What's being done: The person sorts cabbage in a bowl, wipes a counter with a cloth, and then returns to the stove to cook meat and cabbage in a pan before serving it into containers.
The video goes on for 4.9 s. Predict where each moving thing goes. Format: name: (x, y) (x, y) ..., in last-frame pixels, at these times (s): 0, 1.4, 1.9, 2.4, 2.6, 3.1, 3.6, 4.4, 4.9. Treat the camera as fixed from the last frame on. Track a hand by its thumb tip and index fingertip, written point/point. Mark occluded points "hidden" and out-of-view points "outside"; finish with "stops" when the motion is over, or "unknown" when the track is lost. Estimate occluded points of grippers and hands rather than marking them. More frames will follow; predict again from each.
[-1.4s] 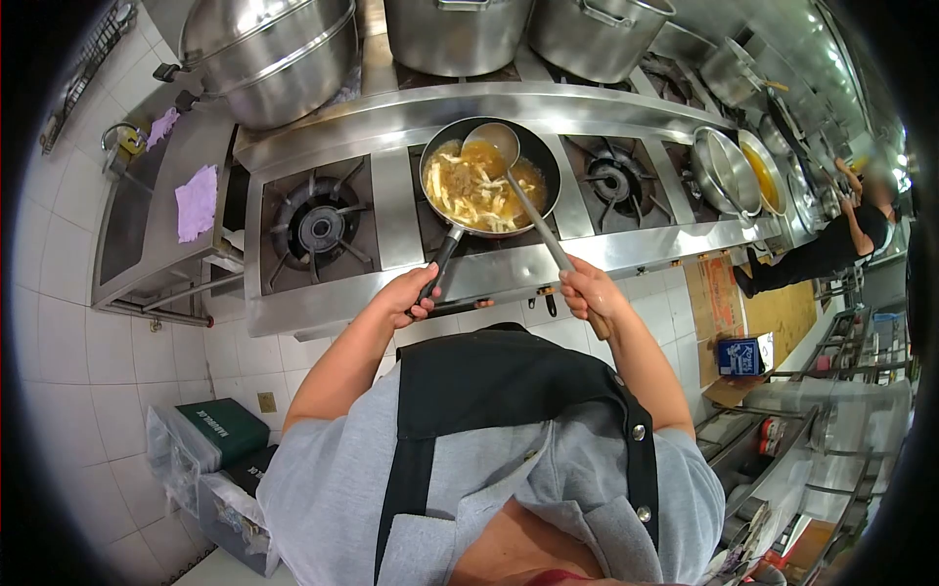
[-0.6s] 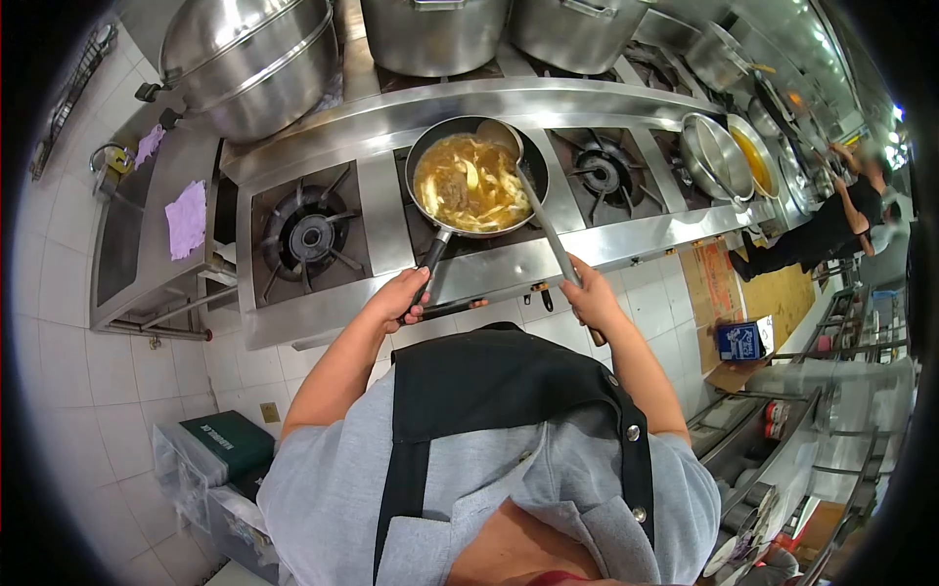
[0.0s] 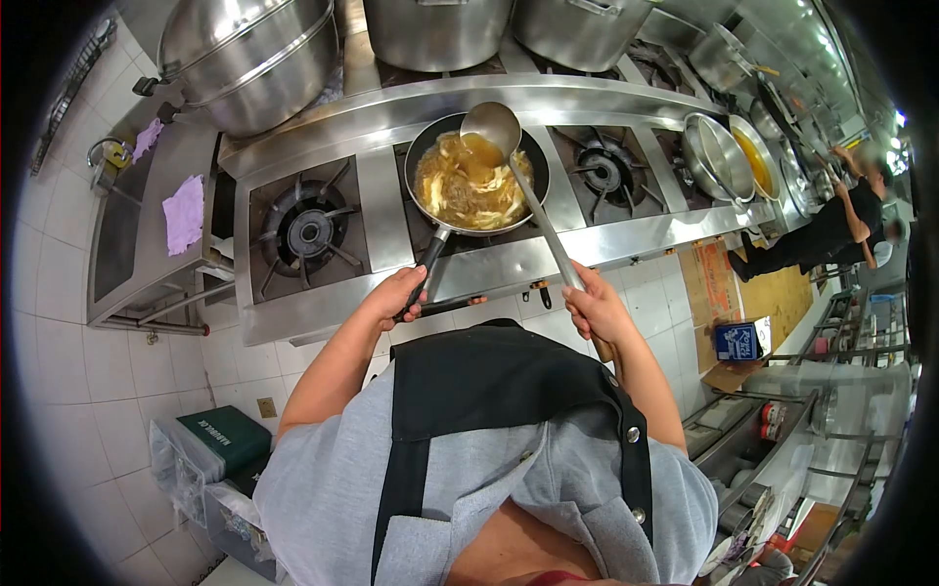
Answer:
long steel ladle with wooden grip: (536, 209) (530, 241) (522, 240) (525, 244) (523, 245) (529, 249) (520, 251) (525, 215) (549, 233)
right hand: (565, 293)/(563, 261) (573, 337)/(579, 298) (574, 340)/(578, 298) (577, 340)/(580, 298) (578, 339)/(578, 295) (584, 348)/(583, 304) (586, 346)/(582, 299) (567, 269)/(558, 261) (596, 320)/(587, 283)

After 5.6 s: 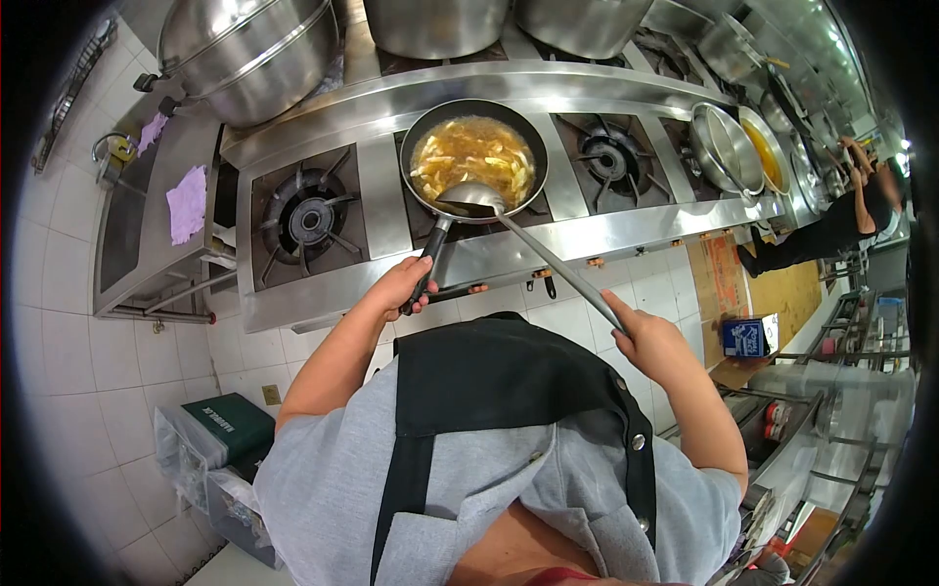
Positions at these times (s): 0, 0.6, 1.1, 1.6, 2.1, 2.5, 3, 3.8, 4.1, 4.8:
long steel ladle with wooden grip: (547, 255) (565, 196) (545, 214) (542, 212) (560, 210) (545, 229) (534, 200) (522, 205) (532, 211) (549, 225)
right hand: (620, 336)/(610, 291) (597, 280)/(603, 238) (566, 276)/(566, 249) (569, 296)/(572, 260) (581, 284)/(589, 242) (573, 300)/(570, 270) (572, 292)/(578, 247) (556, 270)/(548, 245) (567, 299)/(566, 262) (573, 306)/(579, 270)

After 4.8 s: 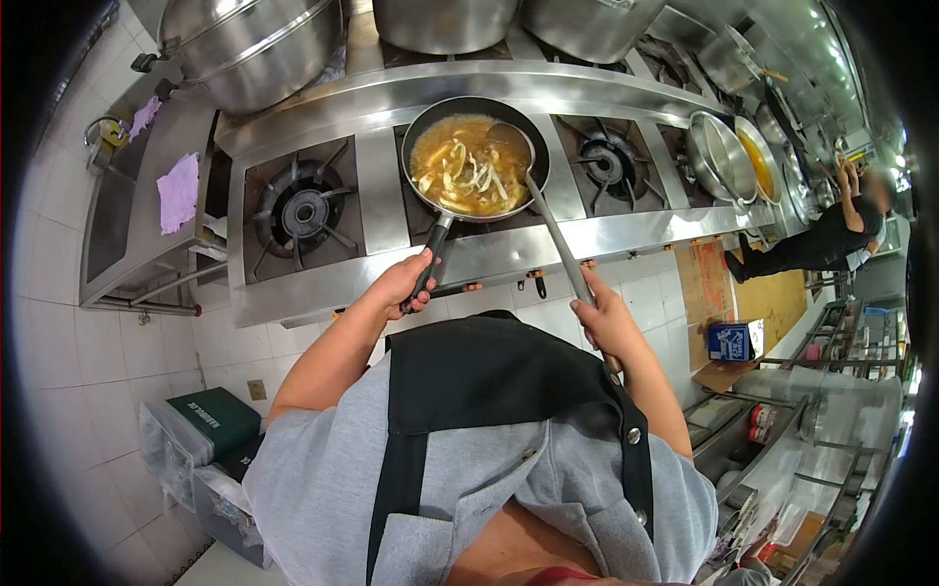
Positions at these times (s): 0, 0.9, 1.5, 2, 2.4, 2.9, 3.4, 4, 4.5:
long steel ladle with wooden grip: (553, 227) (560, 210) (534, 225) (527, 228) (527, 228) (539, 207) (544, 210) (536, 225) (564, 196)
right hand: (575, 308)/(580, 272) (589, 299)/(598, 257) (575, 312)/(579, 269) (573, 318)/(576, 275) (572, 317)/(576, 272) (579, 306)/(586, 263) (584, 299)/(589, 259) (576, 310)/(575, 271) (594, 281)/(604, 239)

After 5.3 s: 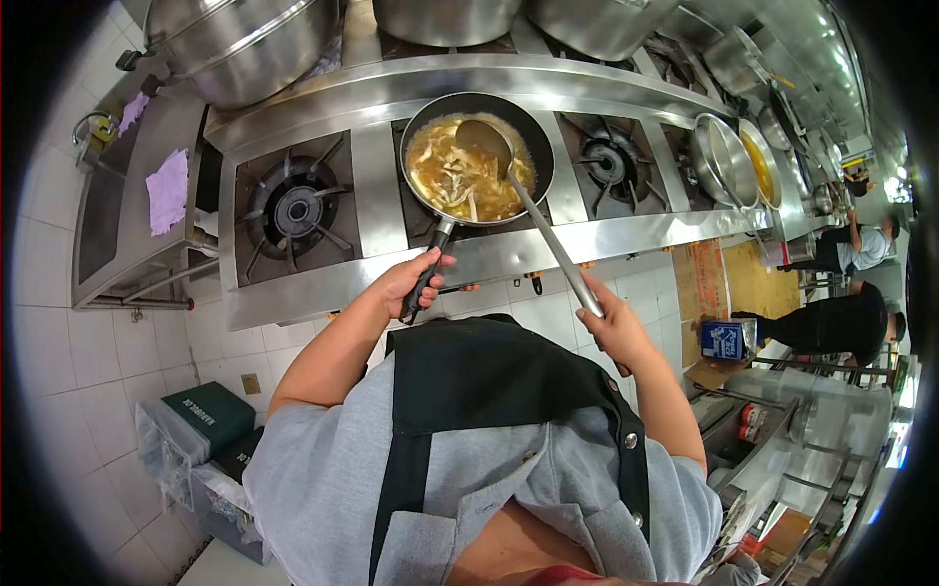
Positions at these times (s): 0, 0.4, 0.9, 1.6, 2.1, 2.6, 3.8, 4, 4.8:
long steel ladle with wooden grip: (541, 226) (531, 211) (524, 187) (527, 200) (527, 200) (527, 200) (533, 192) (554, 205) (559, 248)
left hand: (436, 249)/(451, 262) (443, 294)/(451, 305) (461, 294)/(461, 300) (465, 281)/(462, 282) (461, 281)/(457, 278) (466, 282)/(460, 281) (421, 260)/(443, 274) (427, 261)/(445, 269) (446, 263)/(451, 262)
right hand: (581, 315)/(584, 276) (578, 322)/(586, 277) (600, 253)/(586, 221) (614, 344)/(611, 335) (626, 338)/(625, 329) (627, 339)/(625, 331) (598, 257)/(595, 228) (615, 283)/(613, 249) (601, 307)/(594, 287)

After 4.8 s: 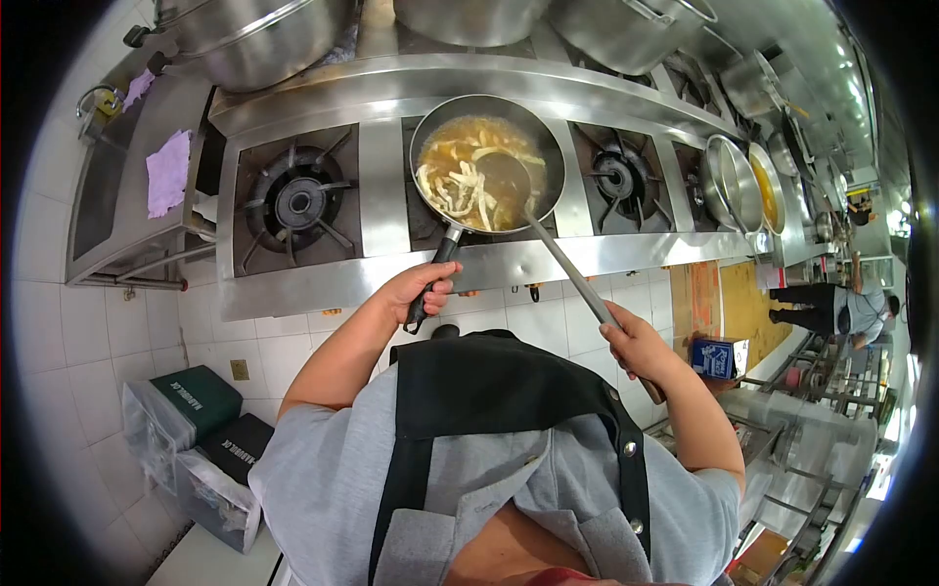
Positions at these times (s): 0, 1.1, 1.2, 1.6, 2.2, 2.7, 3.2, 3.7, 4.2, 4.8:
black frying pan: (486, 166) (541, 199) (566, 205) (679, 285) (749, 403) (782, 424) (792, 441) (788, 454) (782, 452) (780, 448)
long steel ladle with wooden grip: (565, 264) (584, 302) (607, 315) (694, 399) (743, 481) (777, 466) (784, 477) (787, 487) (788, 496) (775, 493)
left hand: (450, 271)/(455, 270) (487, 310)/(485, 301) (508, 319)/(505, 309) (629, 378)/(627, 370) (735, 430)/(732, 426) (779, 411)/(777, 409) (792, 422)/(790, 420) (793, 431)/(791, 430) (795, 424)/(793, 424) (795, 418)/(793, 418)
right hand: (603, 329)/(598, 307) (628, 360)/(611, 361) (649, 382)/(629, 375) (715, 463)/(703, 449) (749, 523)/(742, 526) (783, 493)/(779, 485) (791, 494)/(788, 485) (797, 500)/(793, 492) (795, 504)/(792, 497) (783, 495)/(777, 494)

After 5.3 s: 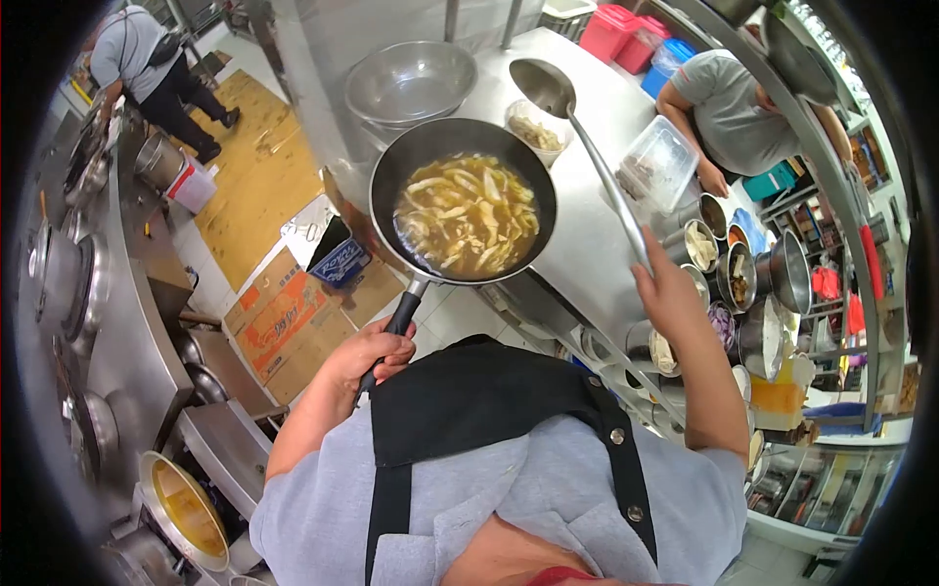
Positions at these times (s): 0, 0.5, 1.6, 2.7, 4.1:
black frying pan: (462, 202) (460, 203) (473, 205) (488, 191) (481, 196)
long steel ladle with wooden grip: (606, 179) (554, 228) (588, 266) (617, 204) (623, 219)
left hand: (406, 345)/(405, 337) (404, 342)/(404, 335) (418, 350)/(415, 342) (435, 348)/(431, 337) (422, 352)/(419, 343)
right hand: (638, 272)/(647, 230) (605, 316)/(605, 275) (675, 341)/(638, 341) (639, 254)/(628, 241) (660, 328)/(654, 287)

